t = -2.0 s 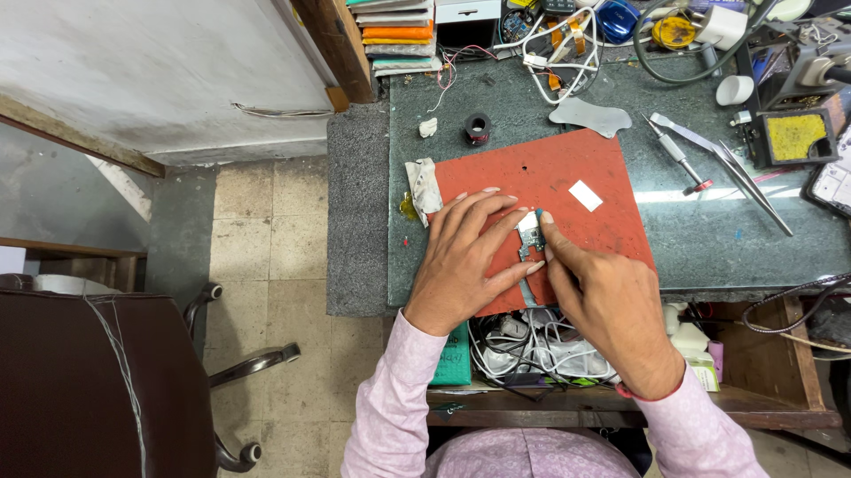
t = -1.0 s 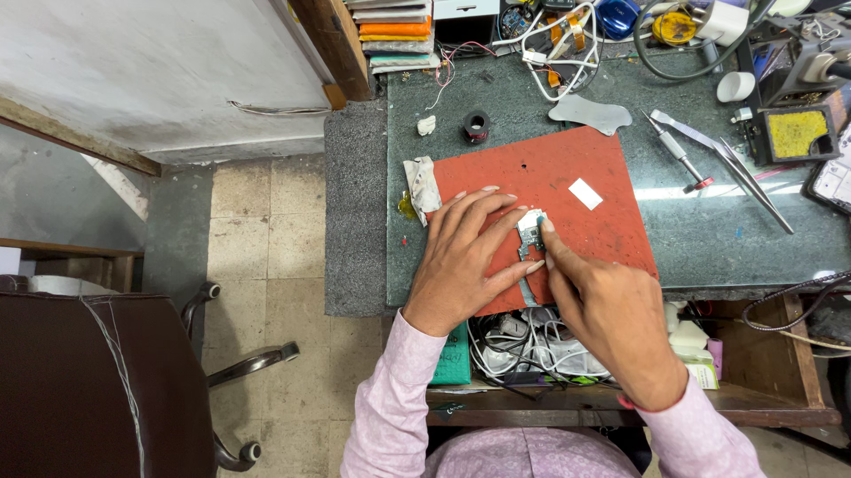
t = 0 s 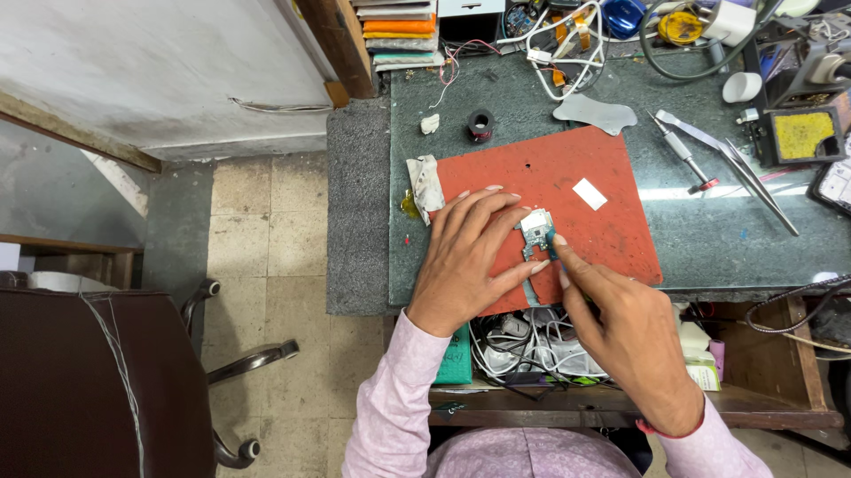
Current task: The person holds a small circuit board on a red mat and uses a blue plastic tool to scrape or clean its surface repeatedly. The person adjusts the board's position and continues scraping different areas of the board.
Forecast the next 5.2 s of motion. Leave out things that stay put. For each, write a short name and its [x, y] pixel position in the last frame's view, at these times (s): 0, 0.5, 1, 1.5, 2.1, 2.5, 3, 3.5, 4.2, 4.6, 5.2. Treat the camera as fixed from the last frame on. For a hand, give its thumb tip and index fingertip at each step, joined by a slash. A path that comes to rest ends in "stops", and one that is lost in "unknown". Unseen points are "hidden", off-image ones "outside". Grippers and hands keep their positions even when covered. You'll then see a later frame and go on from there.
blue plastic cleaning tool: [552, 247] [573, 261] [580, 228] [579, 226] [561, 221] [561, 217] [556, 218] [553, 220] [566, 216] [548, 225] hidden
left hand: [539, 267]/[522, 208] [544, 268]/[527, 193] [545, 273]/[529, 208] [554, 278]/[521, 211] [544, 263]/[523, 206] stops
right hand: [565, 283]/[556, 235] [582, 289]/[573, 240] [604, 239]/[589, 222] [581, 240]/[572, 212] [595, 228]/[563, 212] [602, 223]/[573, 207] [585, 225]/[556, 206] [593, 226]/[557, 209] [553, 224]/[549, 212] [559, 226]/[554, 217] [560, 230]/[550, 224]

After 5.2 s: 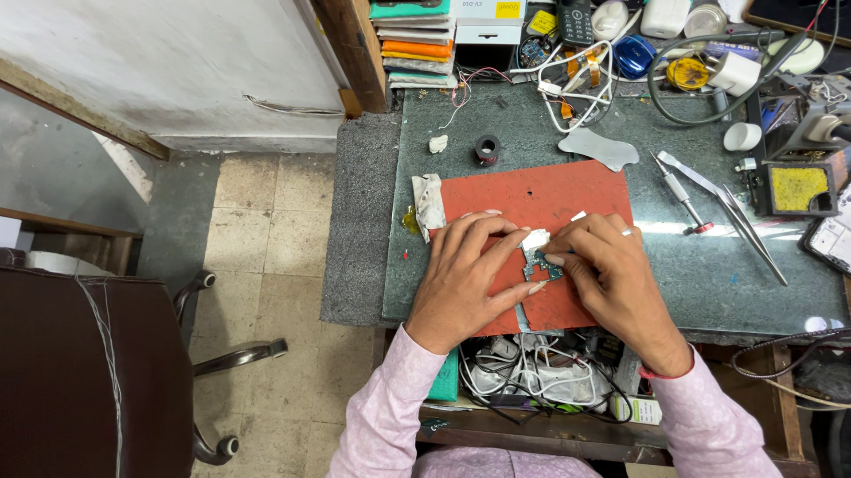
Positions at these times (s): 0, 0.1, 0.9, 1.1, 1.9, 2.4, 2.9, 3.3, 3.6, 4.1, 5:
right hand: [560, 260]/[551, 253] [567, 262]/[552, 255] [564, 260]/[551, 252] [560, 258]/[551, 254] [565, 255]/[557, 249] [564, 261]/[548, 257] [572, 262]/[550, 255] [578, 258]/[556, 253] [570, 254]/[553, 249] [562, 261]/[547, 254] [574, 258]/[555, 252]

